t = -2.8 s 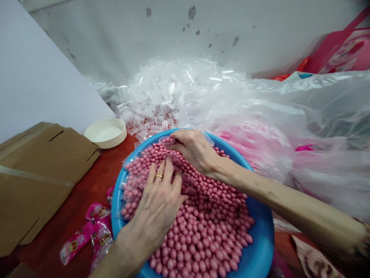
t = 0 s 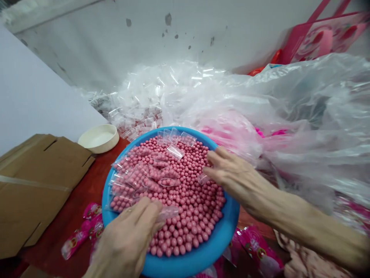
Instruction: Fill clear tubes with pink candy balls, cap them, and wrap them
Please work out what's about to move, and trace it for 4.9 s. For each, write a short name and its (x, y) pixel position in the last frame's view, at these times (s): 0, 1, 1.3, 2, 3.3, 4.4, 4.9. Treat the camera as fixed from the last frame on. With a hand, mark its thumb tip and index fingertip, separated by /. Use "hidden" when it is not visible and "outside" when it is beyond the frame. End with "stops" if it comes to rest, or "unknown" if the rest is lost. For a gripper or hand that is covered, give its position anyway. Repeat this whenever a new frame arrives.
clear plastic tube: (168, 213) (148, 202) (136, 203) hidden (136, 221) (136, 218) (138, 216)
clear plastic tube: hidden (184, 191) (163, 208) (190, 205) (185, 197) stops
left hand: (148, 224)/(157, 209) (152, 209)/(147, 198) (139, 212)/(134, 198) (160, 229)/(160, 213) (133, 221)/(131, 220) (124, 226)/(124, 205) (137, 223)/(139, 208)

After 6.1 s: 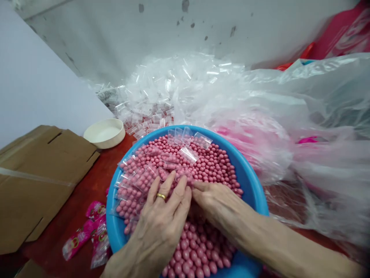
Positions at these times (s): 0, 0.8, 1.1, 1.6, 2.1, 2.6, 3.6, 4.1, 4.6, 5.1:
clear plastic tube: (188, 155) hidden hidden (204, 188) (205, 193) (190, 158) (179, 154) hidden hidden hidden
clear plastic tube: (202, 141) (202, 141) (202, 141) (202, 141) (202, 141) (202, 141) (202, 141) (199, 144) (199, 150) (199, 157)
left hand: (176, 207)/(190, 189) (181, 203)/(187, 193) (182, 203)/(186, 192) (183, 203)/(186, 193) (185, 204)/(187, 194) stops
right hand: (200, 205)/(196, 212) (207, 192)/(209, 201) (211, 192)/(217, 201) (205, 193)/(220, 198) (204, 196)/(219, 204) (192, 160)/(204, 168) (187, 159)/(183, 166) (204, 147)/(202, 150) unknown

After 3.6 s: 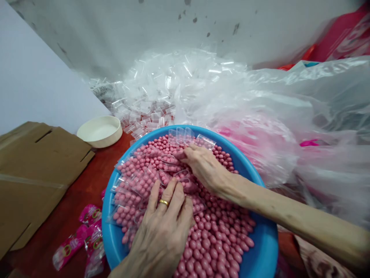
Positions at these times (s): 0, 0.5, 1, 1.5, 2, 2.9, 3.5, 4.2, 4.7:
clear plastic tube: (206, 142) (202, 145) (202, 152) (202, 159) (203, 162) (205, 168) (195, 170) hidden hidden
clear plastic tube: (188, 136) (188, 136) (188, 136) (188, 136) (188, 136) (188, 136) (188, 136) (188, 136) (205, 147)
right hand: (189, 161)/(185, 168) (207, 149)/(204, 152) unknown

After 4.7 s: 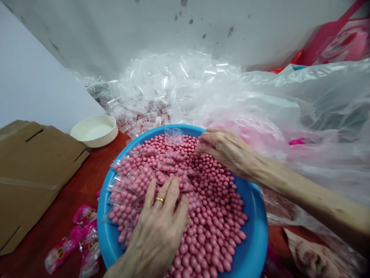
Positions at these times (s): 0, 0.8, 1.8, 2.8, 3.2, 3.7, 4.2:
clear plastic tube: (201, 145) hidden (214, 179) (209, 176) (213, 187) (217, 198) (221, 211)
right hand: (202, 152)/(206, 157) (216, 187)/(221, 200) (209, 181)/(215, 182) (210, 180)/(203, 175) (215, 193)/(221, 197) (232, 196)/(223, 210) (217, 210)/(214, 212)

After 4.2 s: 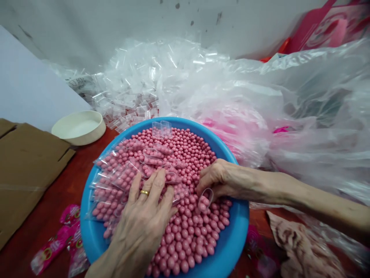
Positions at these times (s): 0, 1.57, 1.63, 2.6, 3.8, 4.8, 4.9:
clear plastic tube: (165, 129) (165, 129) (165, 130) hidden hidden (194, 188) (194, 185)
right hand: (203, 199)/(200, 201) (180, 132)/(167, 131) (179, 135)/(162, 131) (196, 209)/(205, 212) (207, 176)/(210, 187) (202, 203)/(198, 193) (205, 205)/(195, 191)

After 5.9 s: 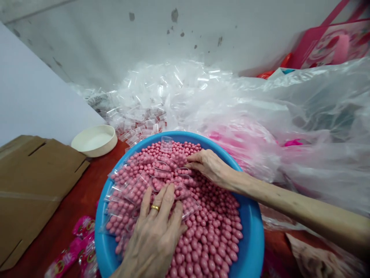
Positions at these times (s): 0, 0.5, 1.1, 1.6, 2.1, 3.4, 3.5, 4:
clear plastic tube: (183, 163) (178, 159) (189, 149) (185, 158) (192, 157) (184, 158) (184, 158) (181, 163)
right hand: (186, 167)/(198, 173) (178, 163)/(183, 165) (189, 158)/(190, 160) (185, 160)/(191, 165) (193, 162)/(208, 167) unknown

